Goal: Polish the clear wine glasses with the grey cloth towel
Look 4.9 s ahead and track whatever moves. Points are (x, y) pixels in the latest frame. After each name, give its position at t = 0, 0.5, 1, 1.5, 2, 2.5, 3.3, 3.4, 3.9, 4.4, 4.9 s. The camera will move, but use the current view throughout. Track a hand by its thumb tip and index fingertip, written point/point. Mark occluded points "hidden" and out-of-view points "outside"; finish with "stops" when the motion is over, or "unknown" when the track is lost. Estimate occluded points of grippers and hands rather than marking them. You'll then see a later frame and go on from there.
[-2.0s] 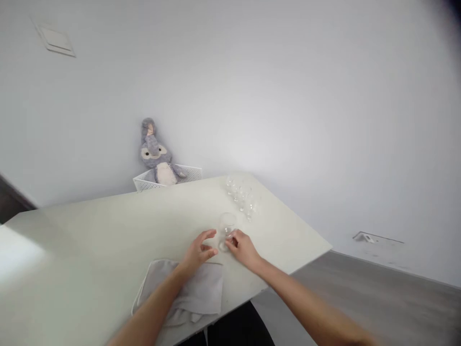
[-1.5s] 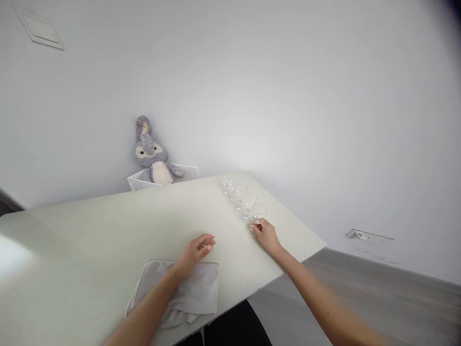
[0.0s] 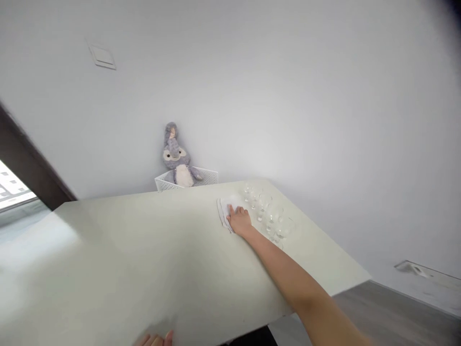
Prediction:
grey cloth towel: (230, 211) (171, 211) (121, 288) (202, 289) (201, 295) stops
clear wine glass: (282, 229) (282, 229) (282, 229) (282, 229) (280, 228) (254, 229) (175, 210) (168, 211) (148, 210) (140, 212) (140, 212)
right hand: (228, 216)/(231, 206) (166, 221)/(170, 212) (140, 309)/(125, 298) (253, 283)/(240, 275) (276, 240)/(275, 222) (245, 240)/(245, 220) (175, 227)/(177, 215) (168, 227)/(171, 215) (149, 227)/(159, 207) (246, 227)/(242, 222) (258, 213)/(256, 201)

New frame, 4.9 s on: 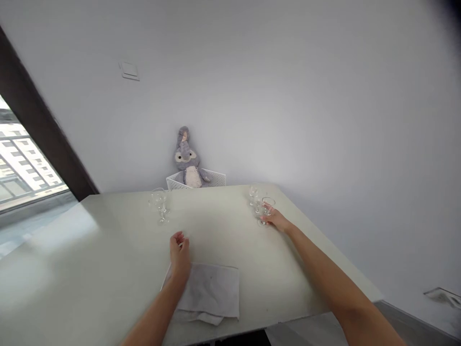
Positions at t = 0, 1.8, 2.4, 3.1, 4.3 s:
clear wine glass: (267, 209) (147, 229) (146, 230) (146, 231) (143, 233)
clear wine glass: (254, 197) (254, 197) (250, 195) (178, 207) (168, 208)
left hand: (185, 238)/(181, 233) (154, 238)/(144, 231) unknown
right hand: (262, 218)/(261, 205) (186, 236)/(189, 220) (244, 202)/(249, 195) (176, 213)/(177, 212) (201, 310)/(183, 293)

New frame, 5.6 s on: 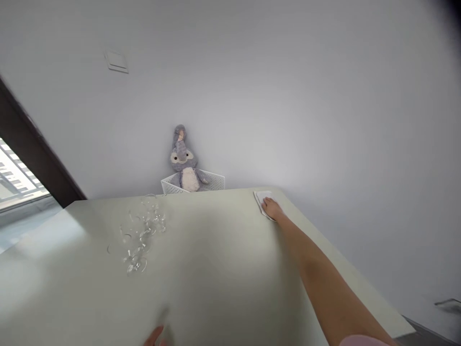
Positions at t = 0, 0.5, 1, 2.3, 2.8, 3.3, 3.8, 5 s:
grey cloth towel: (264, 203) (273, 213) (203, 249) (293, 243) (265, 224) (210, 251) (210, 262) (209, 265)
clear wine glass: (159, 219) (159, 219) (159, 219) (160, 220) (181, 218) (200, 239) (208, 243) (207, 248)
right hand: (263, 204)/(264, 199) (268, 214)/(269, 210) (199, 263)/(196, 248) (291, 246)/(287, 242) (278, 215)/(269, 212) (211, 250)/(208, 233) (211, 260)/(207, 252) (214, 254)/(211, 256)

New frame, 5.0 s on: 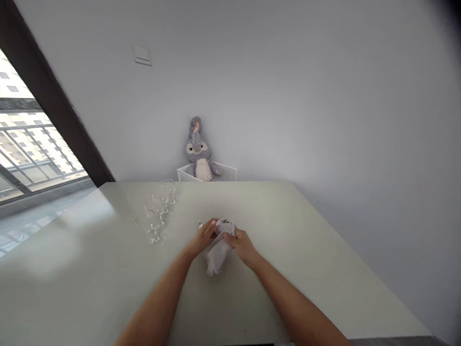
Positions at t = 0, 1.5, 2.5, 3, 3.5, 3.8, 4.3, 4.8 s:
grey cloth towel: (219, 246) (232, 224) (234, 232) (224, 236) (223, 241) (218, 250) stops
clear wine glass: (219, 229) (228, 226) (240, 210) (211, 222) (204, 221) (197, 218) (256, 200) (269, 194)
left hand: (217, 224)/(225, 221) (221, 235)/(221, 240) (220, 229)/(226, 226) (216, 223)/(208, 216) (212, 223)/(202, 216) (208, 223)/(190, 214) (229, 234)/(221, 217) (223, 228)/(218, 216)
right hand: (225, 235)/(222, 236) (228, 231)/(223, 224) (237, 223)/(234, 222) (229, 234)/(226, 225) (226, 232)/(224, 233) (222, 239)/(225, 233) (251, 208)/(251, 209) (267, 199)/(268, 200)

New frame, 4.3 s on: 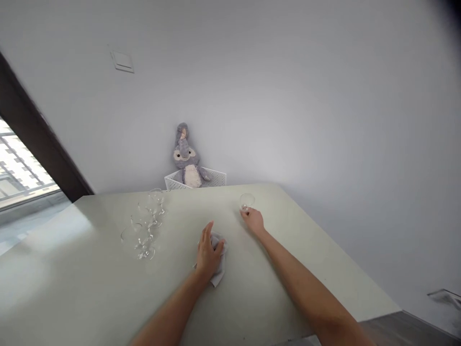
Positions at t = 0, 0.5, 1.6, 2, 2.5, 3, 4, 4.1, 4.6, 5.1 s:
grey cloth towel: (217, 259) (217, 259) (217, 259) (209, 265) (233, 244) (220, 250) (221, 246) (222, 246) (220, 248) (230, 245)
clear wine glass: (138, 240) (138, 240) (137, 238) (135, 243) (183, 226) (209, 227) (214, 231) stops
clear wine glass: (247, 204) (259, 196) stops
left hand: (223, 240)/(214, 223) (217, 235)/(211, 223) (125, 258)/(135, 251) (129, 252)/(136, 250) (172, 229)/(174, 230) (206, 221)/(204, 221) (212, 229)/(215, 225) (216, 234)/(216, 222) stops
right hand: (243, 212)/(243, 212) (258, 202)/(258, 203) (220, 243)/(224, 244) (225, 242)/(225, 245) (239, 221)/(240, 224) (227, 230)/(223, 220) (223, 245)/(215, 239) (223, 238)/(218, 230) (224, 234)/(218, 232) (229, 228)/(219, 232)

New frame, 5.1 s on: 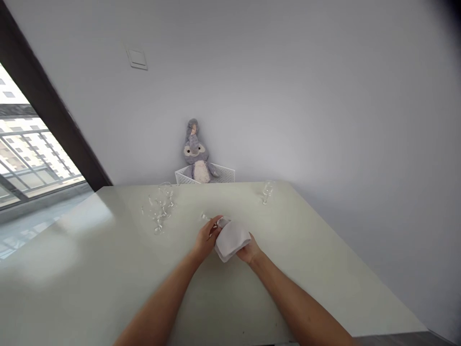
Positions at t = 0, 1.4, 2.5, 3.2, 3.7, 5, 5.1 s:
grey cloth towel: (232, 239) (240, 232) (225, 254) (230, 248) (229, 247) (236, 243) (234, 228)
clear wine glass: (153, 212) (153, 212) (153, 212) (153, 212) (153, 212) (181, 216) (195, 215)
clear wine glass: (220, 226) (230, 229) (233, 223) (280, 200) (279, 199) (275, 205) (275, 205)
left hand: (220, 228)/(221, 216) (224, 237)/(226, 235) (218, 232)/(218, 229) (234, 250)/(238, 233) (235, 248)/(238, 232) (175, 216)/(179, 214) (189, 216)/(193, 212)
right hand: (233, 224)/(223, 227) (234, 222)/(230, 225) (223, 231)/(223, 225) (273, 206)/(273, 206) (276, 210)/(275, 207) (240, 217)/(241, 213) (231, 215)/(235, 205)

